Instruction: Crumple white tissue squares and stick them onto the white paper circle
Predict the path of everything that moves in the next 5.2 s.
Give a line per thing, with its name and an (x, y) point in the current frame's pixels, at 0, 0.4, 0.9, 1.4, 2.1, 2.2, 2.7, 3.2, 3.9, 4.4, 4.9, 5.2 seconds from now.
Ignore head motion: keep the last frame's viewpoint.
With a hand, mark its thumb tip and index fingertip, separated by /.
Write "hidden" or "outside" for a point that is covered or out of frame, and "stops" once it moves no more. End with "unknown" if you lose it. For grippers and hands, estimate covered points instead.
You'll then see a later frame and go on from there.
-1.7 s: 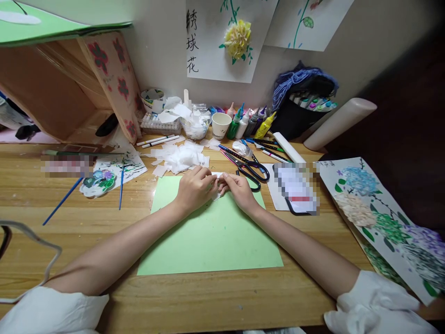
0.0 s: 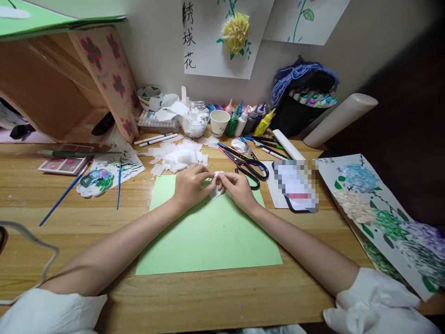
white layered tissue square: (218, 175) (217, 174) (218, 175) (218, 176) (218, 177) (218, 177) (218, 177) (217, 177) (217, 175) (215, 173) (221, 175) (212, 165)
left hand: (216, 178)/(215, 177) (214, 178)/(213, 179) (215, 178)/(214, 179) (216, 179)/(215, 177) (215, 178)/(213, 179) (215, 177)/(214, 180) (215, 178)/(213, 180) (215, 179)/(213, 181) (206, 173)/(205, 175) (211, 172)/(209, 175) (203, 168)/(203, 171) (187, 160)/(188, 164)
right hand: (219, 175)/(215, 183) (216, 178)/(214, 181) (217, 178)/(214, 180) (217, 178)/(216, 181) (217, 179)/(215, 182) (218, 178)/(216, 181) (218, 179)/(216, 181) (217, 181)/(216, 184) (224, 175)/(224, 180) (217, 178)/(219, 178) (224, 174)/(225, 181) (215, 164)/(216, 171)

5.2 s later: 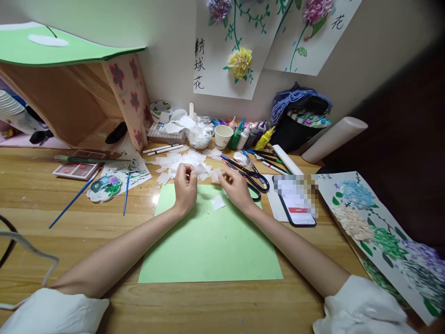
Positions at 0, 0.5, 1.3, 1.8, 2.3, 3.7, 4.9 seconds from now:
white layered tissue square: (216, 175) (218, 181) (223, 184) (219, 183) (220, 184) (219, 185) (221, 188)
left hand: (194, 170)/(194, 174) (212, 179)/(211, 183) (217, 185)/(215, 187) (219, 187)/(219, 188) stops
right hand: (219, 174)/(219, 181) (220, 183)/(221, 193) (228, 184)/(231, 176) (225, 186)/(220, 184) (225, 187)/(220, 185) (223, 187)/(219, 186) (222, 187)/(221, 188)

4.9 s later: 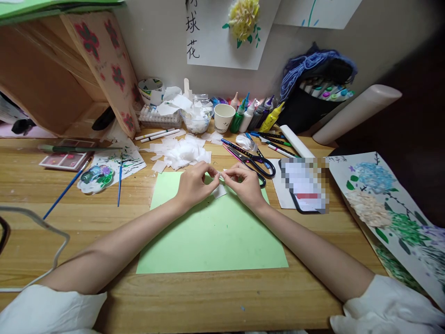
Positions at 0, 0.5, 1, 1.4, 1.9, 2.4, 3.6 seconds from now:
right hand: (222, 175)/(221, 176) (223, 173)/(222, 176) (221, 174)/(220, 176) (221, 175)/(220, 176) (222, 175)/(221, 176) (221, 177)/(220, 177) (229, 168)/(228, 171)

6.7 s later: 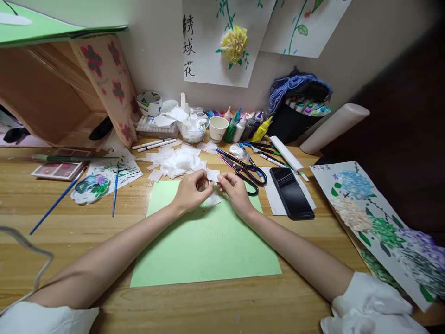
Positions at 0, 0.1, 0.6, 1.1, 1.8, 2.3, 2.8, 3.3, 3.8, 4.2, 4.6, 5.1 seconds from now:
white layered tissue square: (213, 175) (213, 175) (214, 174) (212, 180) (215, 183) (203, 168) hidden hidden hidden hidden hidden hidden
small stack of white tissue squares: (214, 199) (214, 199) (214, 199) (214, 199) (214, 199) (214, 199) (214, 199) (212, 198) (220, 183) (218, 184) (219, 182) (218, 187)
left hand: (213, 183)/(205, 187) (213, 183)/(205, 187) (211, 182)/(204, 186) (211, 181)/(206, 187) (208, 183)/(206, 189) (197, 171)/(197, 180) (183, 163)/(177, 157) (197, 171)/(197, 167) (220, 192)/(217, 188) (216, 188)/(216, 187) stops
right hand: (218, 176)/(219, 183) (218, 176)/(219, 183) (219, 180)/(221, 172) (218, 183)/(214, 181) (224, 178)/(222, 179) (229, 172)/(229, 174) (209, 178)/(209, 179) (216, 196)/(215, 199) (221, 182)/(222, 184) stops

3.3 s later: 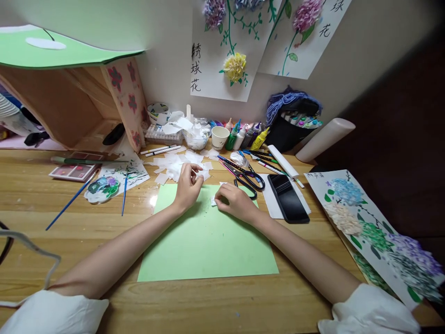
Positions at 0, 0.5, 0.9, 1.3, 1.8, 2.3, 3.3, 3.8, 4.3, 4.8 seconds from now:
small stack of white tissue squares: (215, 200) (222, 187) (221, 187) (221, 186) (220, 191) (224, 188) (220, 186) (222, 183) (218, 186) (219, 182)
left hand: (201, 175)/(202, 171) (222, 195)/(219, 192) (219, 191)/(218, 190) (218, 190)/(217, 190) (217, 190)/(216, 189) (217, 197)/(215, 198) (215, 186)/(214, 187) (208, 177)/(207, 179) (214, 187)/(211, 189) (196, 171)/(194, 168)
right hand: (219, 199)/(217, 202) (223, 185)/(224, 188) (222, 186)/(223, 189) (222, 186)/(223, 188) (223, 187)/(223, 188) (229, 184)/(225, 187) (223, 191)/(223, 192) (226, 188)/(228, 190) (221, 192)/(223, 195) (223, 186)/(225, 190)

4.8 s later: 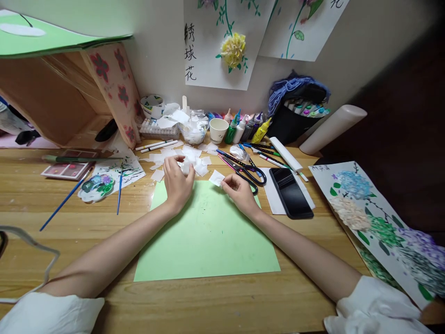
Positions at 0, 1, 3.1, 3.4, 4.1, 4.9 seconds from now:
left hand: (193, 167)/(190, 163) (216, 186)/(213, 187) (210, 184)/(210, 183) (215, 191)/(212, 184) (215, 182)/(215, 184) (218, 189)/(217, 188)

